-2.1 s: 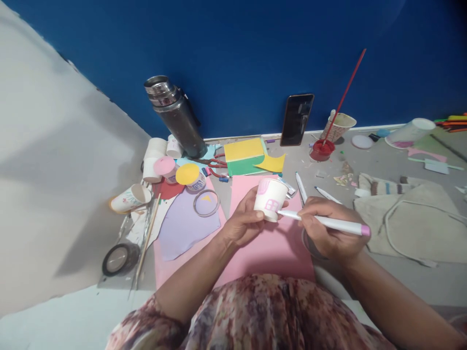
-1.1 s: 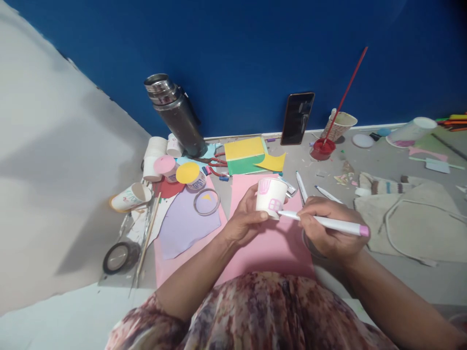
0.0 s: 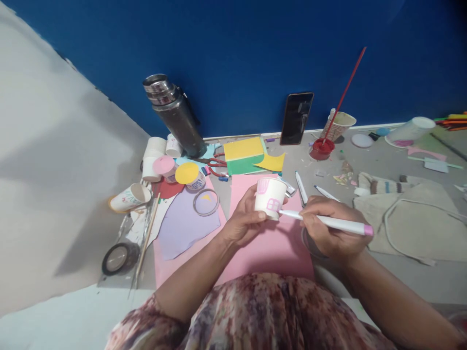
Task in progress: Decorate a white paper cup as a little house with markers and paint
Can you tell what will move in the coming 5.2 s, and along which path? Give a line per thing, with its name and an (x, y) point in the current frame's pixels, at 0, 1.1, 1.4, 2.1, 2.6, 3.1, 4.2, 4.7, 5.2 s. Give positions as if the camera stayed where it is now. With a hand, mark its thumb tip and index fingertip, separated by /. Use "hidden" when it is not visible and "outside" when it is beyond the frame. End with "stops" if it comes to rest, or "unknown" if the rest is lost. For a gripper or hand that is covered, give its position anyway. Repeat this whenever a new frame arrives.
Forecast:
white paper cup with house drawing: (270, 197) (273, 215) (270, 216) (264, 200) (265, 200) (266, 202) stops
white marker with pink end: (328, 222) (302, 196) (296, 202) (327, 216) (316, 227) (317, 226) (318, 224) (323, 223) (324, 222)
left hand: (272, 216)/(270, 184) (251, 219)/(281, 200) (248, 222)/(280, 200) (265, 224)/(266, 181) (267, 227)/(263, 180) (270, 228)/(265, 181) (272, 229)/(267, 182) (272, 230)/(267, 182) (272, 229)/(269, 185)
right hand: (302, 214)/(300, 223) (288, 200)/(285, 190) (286, 207)/(281, 199) (304, 215)/(299, 213) (294, 221)/(289, 222) (295, 219)/(289, 220) (297, 217)/(292, 220) (300, 216)/(294, 219) (300, 215)/(294, 218)

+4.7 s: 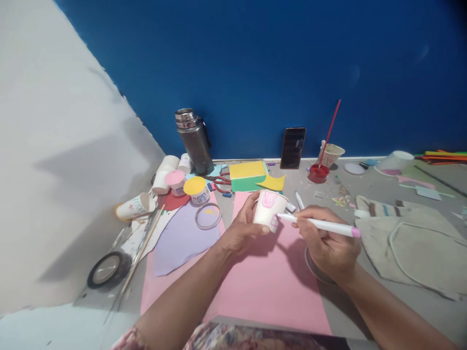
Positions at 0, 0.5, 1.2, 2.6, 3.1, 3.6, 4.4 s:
white marker with pink end: (321, 225) (321, 223) (325, 223) (318, 228) (319, 229) (326, 217) (301, 212)
left hand: (274, 232)/(269, 192) (274, 232)/(271, 194) (272, 229)/(271, 194) (276, 233)/(270, 195) (275, 232)/(271, 195) (246, 201)/(284, 216) (279, 223)/(261, 192)
right hand: (300, 219)/(294, 221) (300, 218)/(294, 220) (305, 216)/(299, 221) (297, 222)/(292, 229) (298, 222)/(293, 229) (306, 211)/(301, 202) (293, 207)/(288, 204)

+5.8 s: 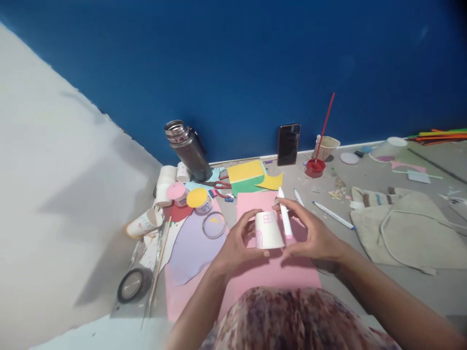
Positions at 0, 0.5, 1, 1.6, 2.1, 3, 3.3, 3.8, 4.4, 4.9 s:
white paper cup with house drawing: (269, 230) (266, 235) (267, 236) (266, 236) (266, 235) (270, 240) stops
white marker with pink end: (285, 216) (304, 228) (304, 224) (305, 223) (305, 225) (301, 227) (303, 228) (307, 226) (304, 230) (300, 233)
left hand: (274, 257)/(262, 212) (264, 258)/(260, 216) (262, 261)/(262, 216) (265, 260)/(262, 217) (265, 259)/(263, 217) (264, 261)/(267, 221) stops
right hand: (279, 258)/(277, 201) (290, 226)/(286, 225) (290, 222)/(287, 224) (290, 221)/(287, 224) (290, 222)/(287, 227) (285, 224)/(281, 230) (287, 225)/(284, 231) (291, 223)/(289, 229) (288, 227)/(286, 233) (284, 228)/(282, 236)

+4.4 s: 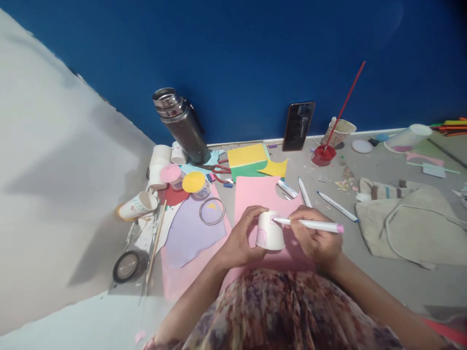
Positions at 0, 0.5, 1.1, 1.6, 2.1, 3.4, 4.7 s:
white marker with pink end: (309, 224) (305, 227) (303, 229) (317, 229) (312, 235) (322, 231) (326, 234)
left hand: (265, 251)/(270, 212) (265, 252)/(270, 214) (266, 254)/(270, 216) (266, 254)/(270, 213) (267, 253)/(271, 213) (270, 256)/(272, 214) (271, 258)/(275, 217)
right hand: (291, 219)/(289, 226) (287, 221)/(284, 228) (287, 222)/(284, 230) (297, 221)/(294, 227) (291, 227)/(288, 234) (299, 223)/(297, 229) (301, 225)/(297, 230)

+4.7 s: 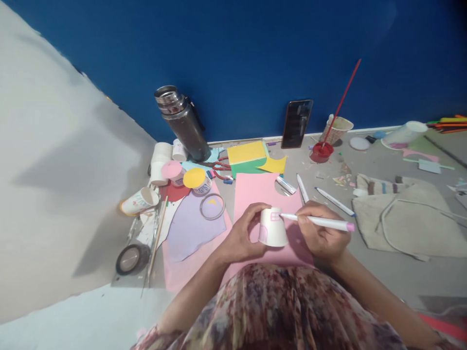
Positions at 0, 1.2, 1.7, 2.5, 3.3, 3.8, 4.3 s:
white paper cup with house drawing: (273, 227) (272, 225) (267, 221) (261, 213) (256, 198) (249, 188) (254, 192)
white marker with pink end: (320, 221) (322, 212) (286, 220) (298, 246) (279, 226) (254, 229) (254, 229)
left hand: (270, 250)/(273, 210) (272, 248)/(268, 205) (272, 243)/(263, 204) (252, 228)/(256, 198) (258, 212)/(245, 186) (258, 201)/(239, 182) (262, 201)/(245, 181)
right hand: (298, 217)/(294, 222) (300, 208)/(295, 203) (273, 238)/(275, 197) (278, 220)/(280, 190) (278, 215)/(268, 209) (308, 187)/(310, 189) (307, 191)/(302, 180)

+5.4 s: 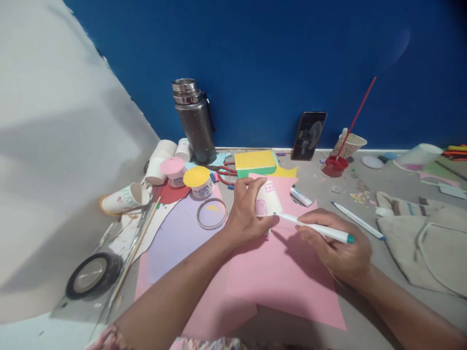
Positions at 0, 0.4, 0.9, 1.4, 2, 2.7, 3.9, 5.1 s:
white paper cup with house drawing: (268, 199) (269, 203) (272, 204) (273, 202) (274, 204) (275, 202) (279, 201) (280, 199)
white marker with green end: (317, 228) (315, 230) (317, 231) (323, 226) (323, 228) (336, 228) (348, 228) (385, 217)
left hand: (272, 216)/(268, 182) (272, 219)/(273, 184) (274, 221)/(275, 186) (273, 219)/(277, 186) (276, 221)/(277, 188) (274, 218)/(275, 186) (271, 220)/(271, 184) (279, 219)/(271, 184)
right hand: (301, 225)/(297, 225) (298, 228)/(293, 228) (301, 227)/(296, 230) (306, 224)/(301, 226) (305, 228)/(299, 228) (315, 225)/(310, 227) (321, 224)/(316, 226) (335, 214)/(330, 217)

